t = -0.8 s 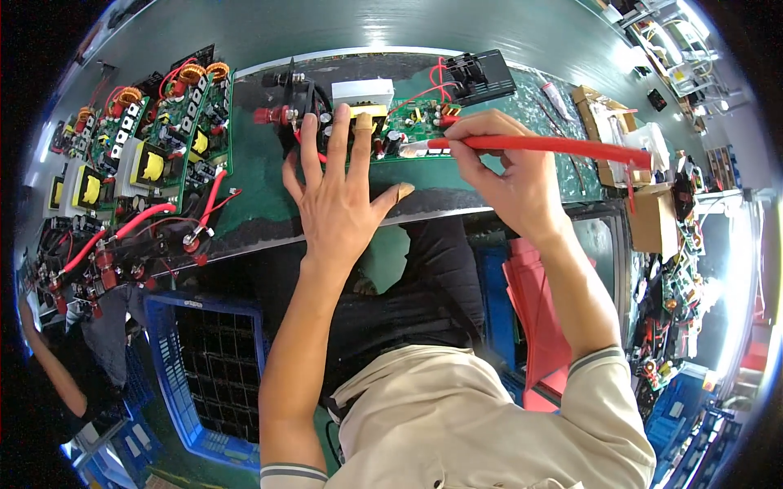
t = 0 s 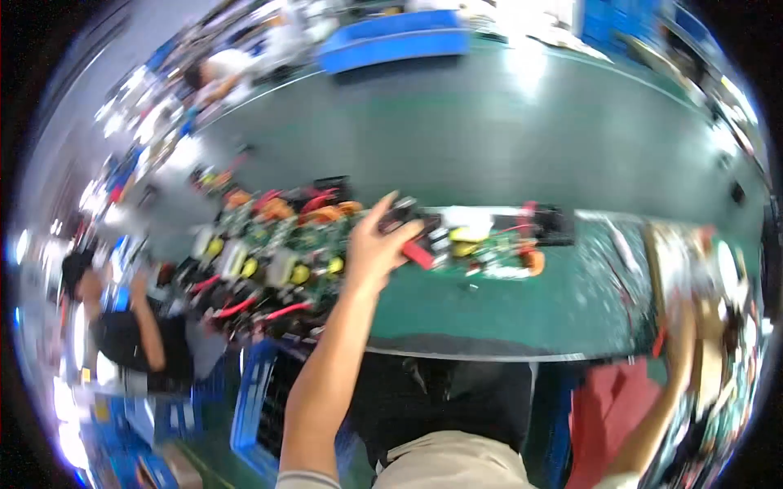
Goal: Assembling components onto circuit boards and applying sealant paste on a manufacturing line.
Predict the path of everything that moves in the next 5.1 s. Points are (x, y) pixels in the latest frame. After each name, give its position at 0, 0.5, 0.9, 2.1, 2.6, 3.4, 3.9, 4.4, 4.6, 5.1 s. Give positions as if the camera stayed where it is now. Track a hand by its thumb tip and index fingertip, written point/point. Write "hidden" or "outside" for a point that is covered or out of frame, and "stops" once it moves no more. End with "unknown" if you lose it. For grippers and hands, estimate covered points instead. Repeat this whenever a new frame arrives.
green circuit board assembly with black end panels: (481, 251) (328, 125) stops
green circuit board assembly with black end panels: (214, 182) (214, 182) (214, 182) (166, 157) (211, 153) (728, 291) (560, 303) (442, 310) (448, 300) (449, 292)
long red-handled brush: (661, 339) hidden hidden hidden (652, 306) stops
left hand: (421, 225)/(395, 195) (348, 130)/(330, 108) (202, 214)/(193, 216) (182, 215)/(182, 204) unknown
right hand: (671, 315)/(674, 296) (441, 297)/(433, 269) (441, 303)/(447, 276) (427, 333)/(432, 302) (399, 304)/(405, 272) (662, 396)/(638, 363) (664, 460)/(627, 422) (560, 299)/(548, 299) (564, 282)/(563, 277) (503, 389)/(508, 375)

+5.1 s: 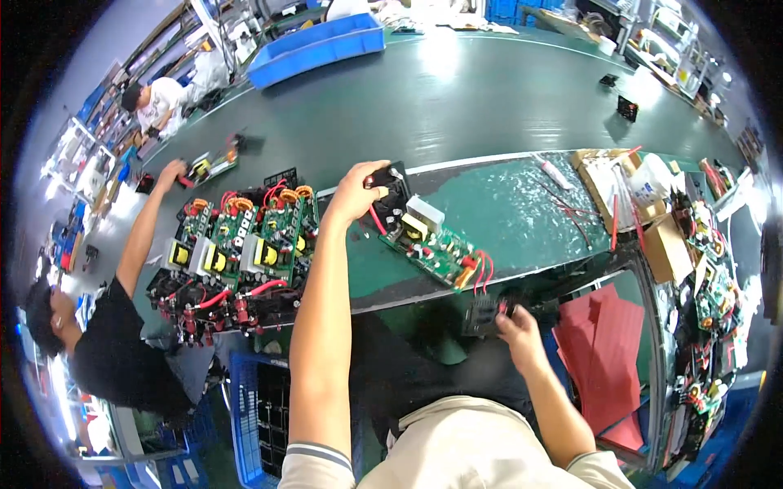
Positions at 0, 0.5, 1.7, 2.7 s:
left hand: (382, 195)/(380, 163) (379, 190)/(375, 187) (374, 225)/(383, 206) (377, 223)/(374, 208)
right hand: (498, 320)/(500, 307) (354, 297)/(330, 302) (428, 198)/(429, 195) (418, 203)/(419, 192)

